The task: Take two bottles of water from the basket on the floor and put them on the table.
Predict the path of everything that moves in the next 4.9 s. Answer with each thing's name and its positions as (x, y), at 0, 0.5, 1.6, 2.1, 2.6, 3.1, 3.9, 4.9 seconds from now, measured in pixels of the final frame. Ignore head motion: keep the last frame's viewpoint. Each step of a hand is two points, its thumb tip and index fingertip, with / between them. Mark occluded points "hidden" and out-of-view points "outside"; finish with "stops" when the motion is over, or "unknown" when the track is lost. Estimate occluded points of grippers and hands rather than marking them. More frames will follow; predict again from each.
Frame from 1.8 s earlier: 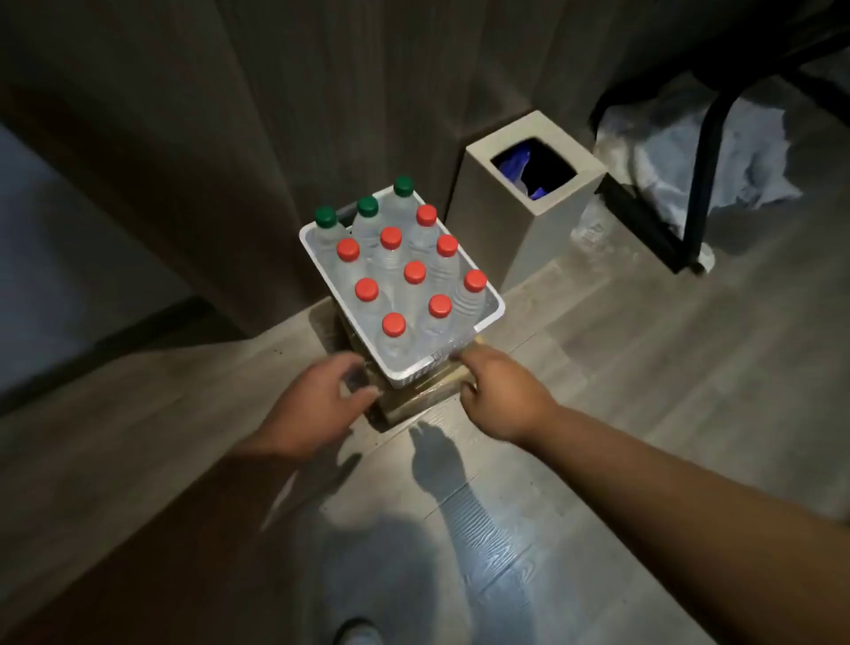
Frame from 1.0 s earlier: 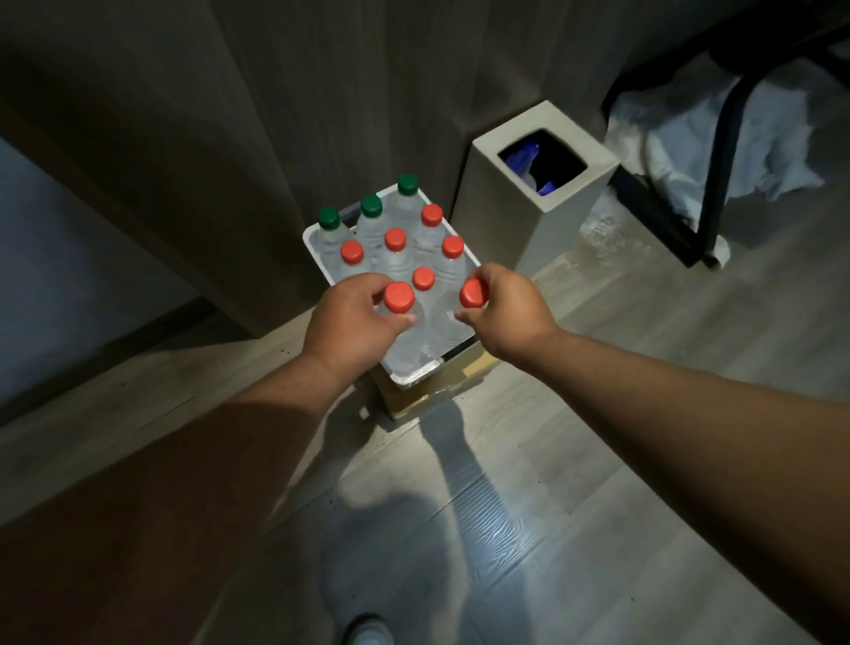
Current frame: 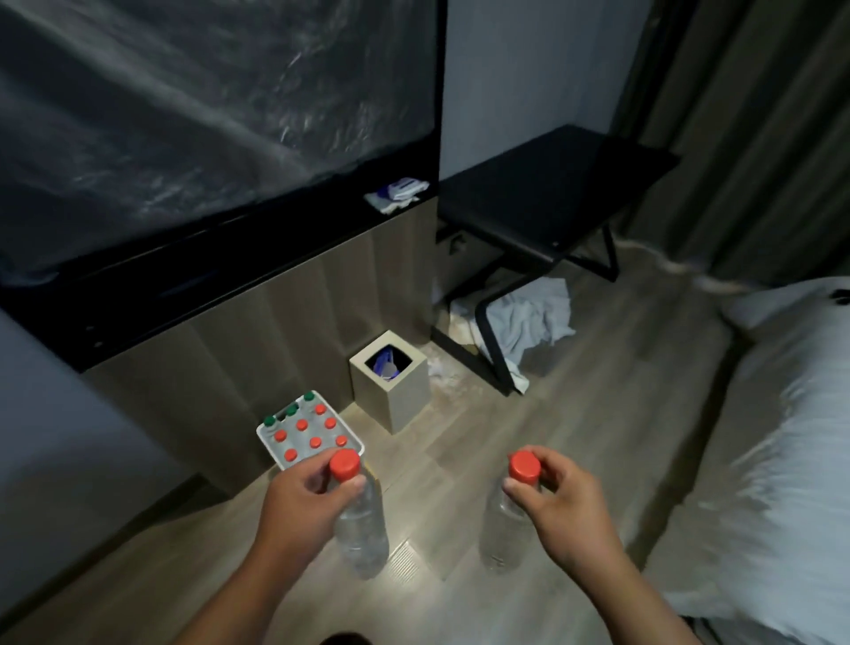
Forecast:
red-capped water bottle: (359, 519) (464, 379) (654, 193) (624, 159) (610, 143) (600, 143) (545, 149) (536, 153)
red-capped water bottle: (509, 516) (565, 393) (713, 218) (675, 173) (643, 145) (618, 141) (568, 143) (558, 151)
left hand: (367, 480)/(360, 461) (468, 370)/(474, 344) (644, 190)/(648, 173) (618, 158)/(617, 143) (605, 145)/(609, 129) (599, 145)/(596, 135) (555, 149)/(537, 147) (588, 186)/(586, 187)
right hand: (501, 489)/(509, 467) (566, 376)/(571, 362) (705, 216)/(708, 207) (675, 175)/(676, 164) (638, 145)/(637, 135) (616, 144)/(610, 134) (571, 149)/(560, 141) (598, 172)/(590, 176)

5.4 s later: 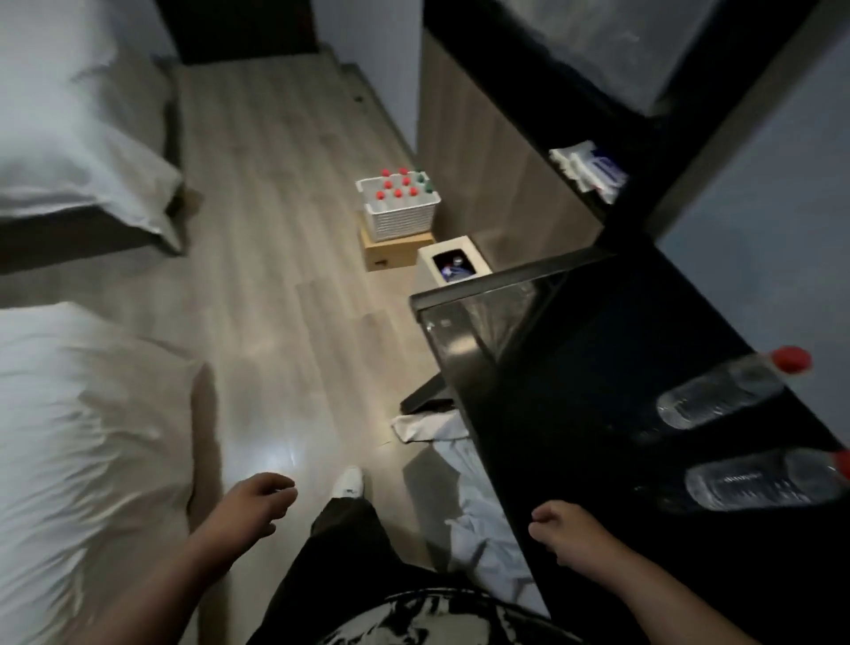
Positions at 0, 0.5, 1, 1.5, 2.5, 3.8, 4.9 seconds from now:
red-capped water bottle: (386, 178) (386, 178) (386, 178) (386, 178) (386, 178) (386, 178) (349, 57)
red-capped water bottle: (389, 189) (389, 189) (389, 189) (389, 189) (389, 189) (389, 189) (362, 86)
left hand: (298, 501)/(299, 499) (182, 496)/(184, 491) (161, 314)/(170, 312) (175, 182)/(180, 187) (229, 73)/(233, 89) (382, 167)/(390, 168) (346, 56)/(353, 64)
right hand: (532, 531)/(530, 530) (379, 431)/(382, 436) (279, 294)/(276, 287) (275, 194)/(273, 193) (303, 101)/(304, 103) (377, 173)/(388, 176) (358, 82)/(367, 84)

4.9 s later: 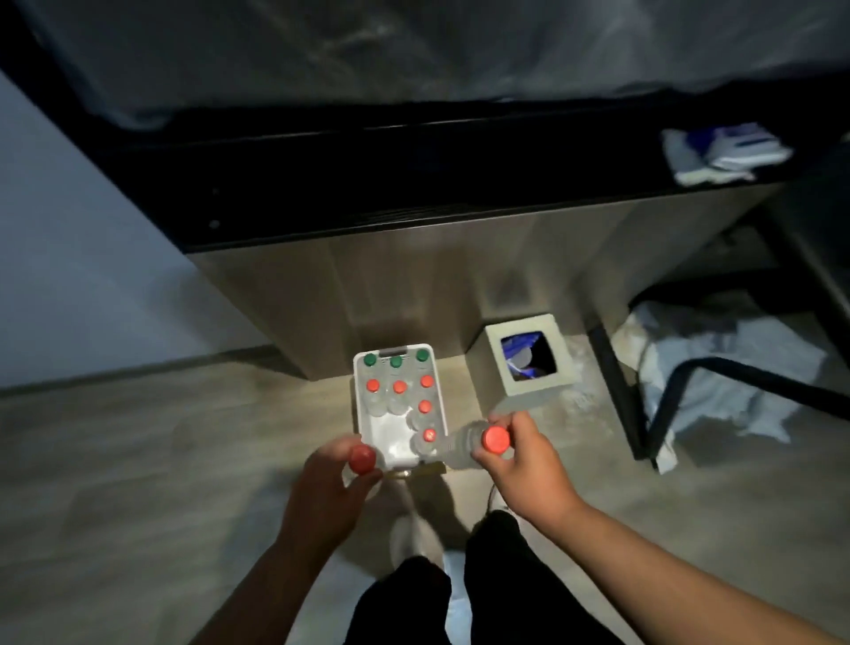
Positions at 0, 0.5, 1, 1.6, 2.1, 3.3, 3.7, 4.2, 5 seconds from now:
red-capped water bottle: (364, 465) (601, 509) outside outside outside outside outside outside outside
red-capped water bottle: (471, 444) (751, 589) outside outside outside outside outside outside outside
left hand: (383, 473)/(370, 455) (606, 488)/(629, 474) outside outside outside outside outside outside outside
right hand: (474, 453)/(490, 434) (790, 583)/(820, 574) outside outside outside outside outside outside outside

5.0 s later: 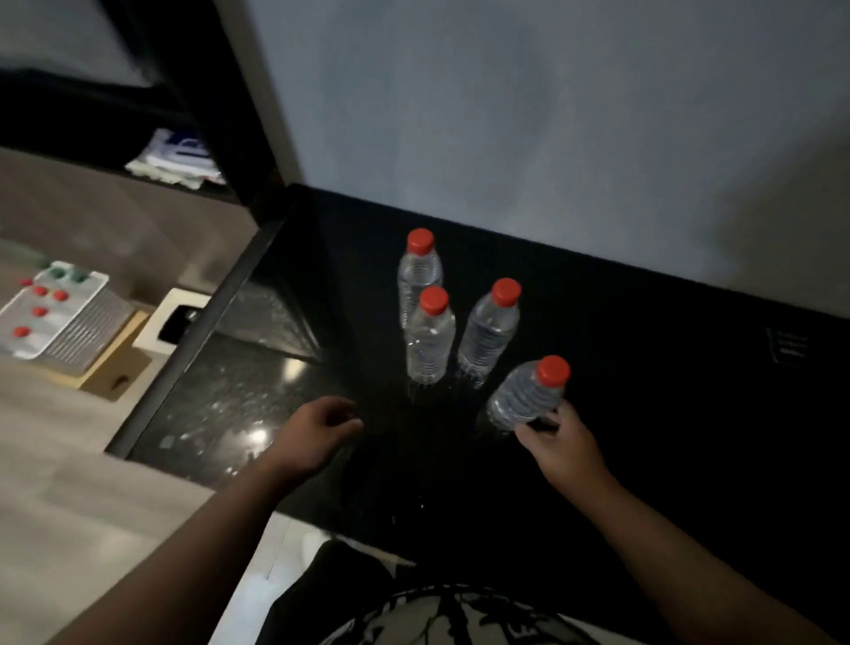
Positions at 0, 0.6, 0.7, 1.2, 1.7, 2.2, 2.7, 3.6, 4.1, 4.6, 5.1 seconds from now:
red-capped water bottle: (31, 286) (31, 286) (31, 286) (31, 286) (31, 286) (31, 286) (31, 286) (31, 286) (31, 286) (10, 288) outside
red-capped water bottle: (44, 318) (44, 318) (44, 318) (44, 318) (44, 318) (44, 318) (44, 318) (44, 318) (44, 318) (33, 312) outside
left hand: (359, 426)/(357, 411) outside outside outside outside outside outside outside (1, 287)/(11, 279) (14, 286)/(17, 282) outside
right hand: (515, 431)/(533, 404) (278, 576)/(275, 567) (231, 618)/(226, 614) outside outside outside outside outside (25, 307)/(40, 305) (27, 314)/(36, 309) outside

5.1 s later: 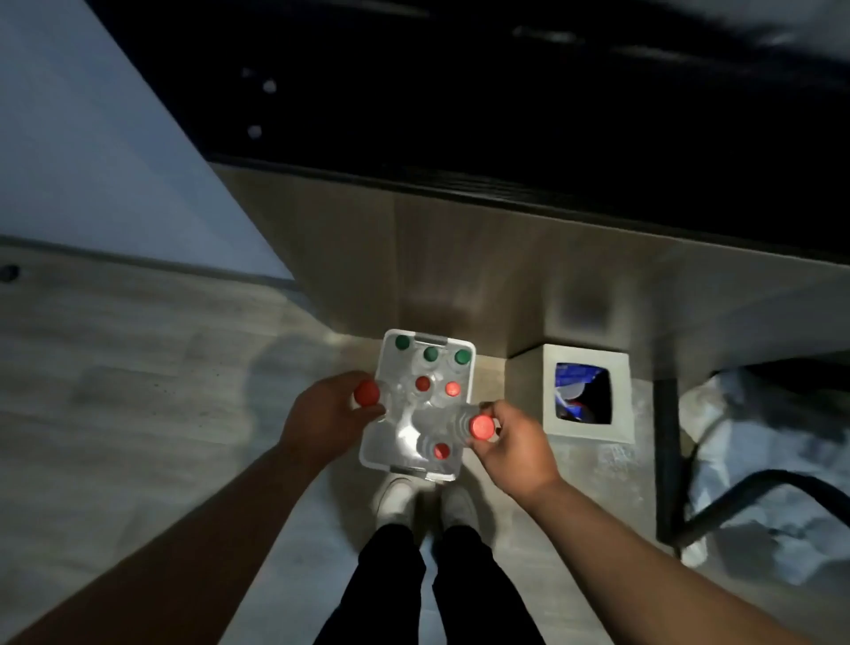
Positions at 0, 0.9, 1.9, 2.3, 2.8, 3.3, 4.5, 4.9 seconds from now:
red-capped water bottle: (379, 398) outside hidden outside outside outside outside outside
red-capped water bottle: (462, 426) outside hidden outside outside outside outside outside
left hand: (386, 408)/(375, 386) outside unknown
right hand: (471, 439)/(478, 429) outside unknown

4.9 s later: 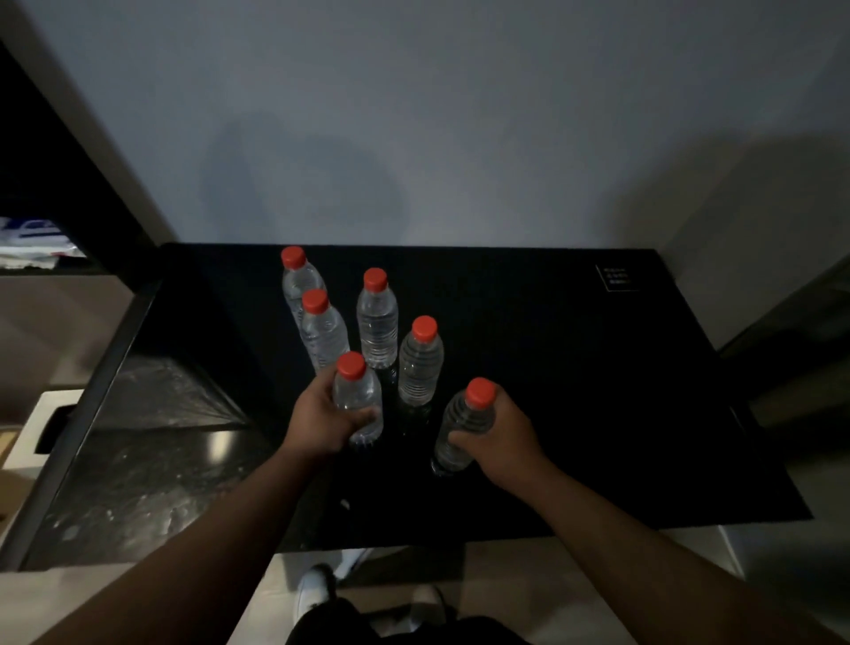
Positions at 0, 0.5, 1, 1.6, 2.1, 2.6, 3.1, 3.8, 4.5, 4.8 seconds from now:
red-capped water bottle: (357, 402) (368, 381) (364, 384) hidden hidden hidden hidden hidden hidden hidden
red-capped water bottle: (464, 428) (470, 395) (467, 398) hidden hidden hidden hidden hidden hidden hidden
left hand: (377, 416)/(357, 370) (383, 400)/(365, 366) outside outside outside outside outside outside outside outside
right hand: (451, 439)/(467, 388) (460, 406)/(481, 367) (384, 574)/(376, 573) outside outside outside outside outside outside outside

